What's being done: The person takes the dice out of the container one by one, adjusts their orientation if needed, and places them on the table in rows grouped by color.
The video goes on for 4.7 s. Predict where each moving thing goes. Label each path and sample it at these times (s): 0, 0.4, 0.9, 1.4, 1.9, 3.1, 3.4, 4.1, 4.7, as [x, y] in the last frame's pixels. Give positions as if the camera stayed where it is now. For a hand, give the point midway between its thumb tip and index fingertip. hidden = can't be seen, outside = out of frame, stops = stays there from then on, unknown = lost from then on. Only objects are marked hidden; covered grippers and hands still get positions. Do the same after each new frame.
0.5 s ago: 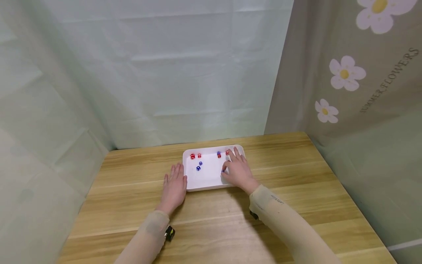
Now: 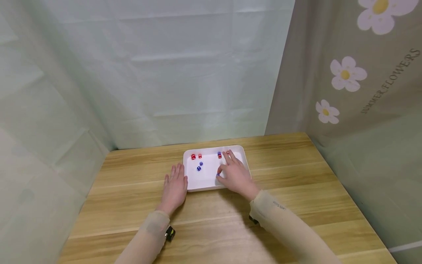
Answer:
small blue die: [218, 175] [209, 184] [200, 194] [196, 203] [196, 206] stops
right hand: [212, 177] [202, 186] [193, 196] [189, 205] [189, 208] [192, 196] [200, 187] [217, 174] [227, 170]

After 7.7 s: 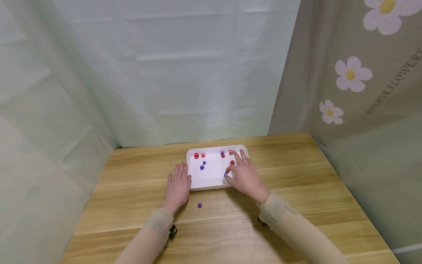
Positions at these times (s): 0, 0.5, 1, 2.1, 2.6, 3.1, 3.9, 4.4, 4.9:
small blue die: [226, 175] [221, 180] [214, 188] [205, 203] stops
right hand: [220, 176] [215, 182] [208, 190] [199, 205] [198, 206] [198, 206] [207, 188] [219, 173] [229, 165]

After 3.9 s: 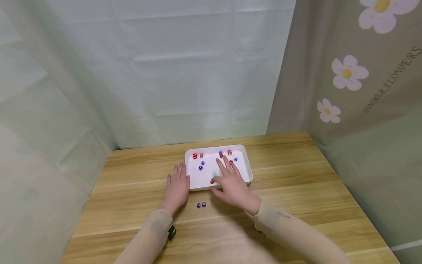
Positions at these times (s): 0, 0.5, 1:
right hand: [205, 188] [218, 173] [228, 165]

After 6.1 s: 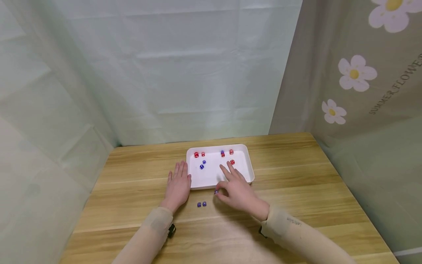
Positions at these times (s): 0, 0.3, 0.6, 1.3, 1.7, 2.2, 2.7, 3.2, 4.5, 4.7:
small blue die: [216, 192] [213, 198] [211, 200] stops
right hand: [210, 194] [206, 201] [204, 204] stops

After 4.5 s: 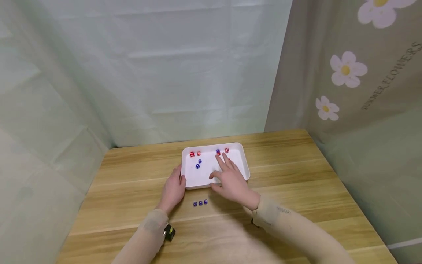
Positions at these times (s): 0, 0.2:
right hand: [204, 183] [202, 173]

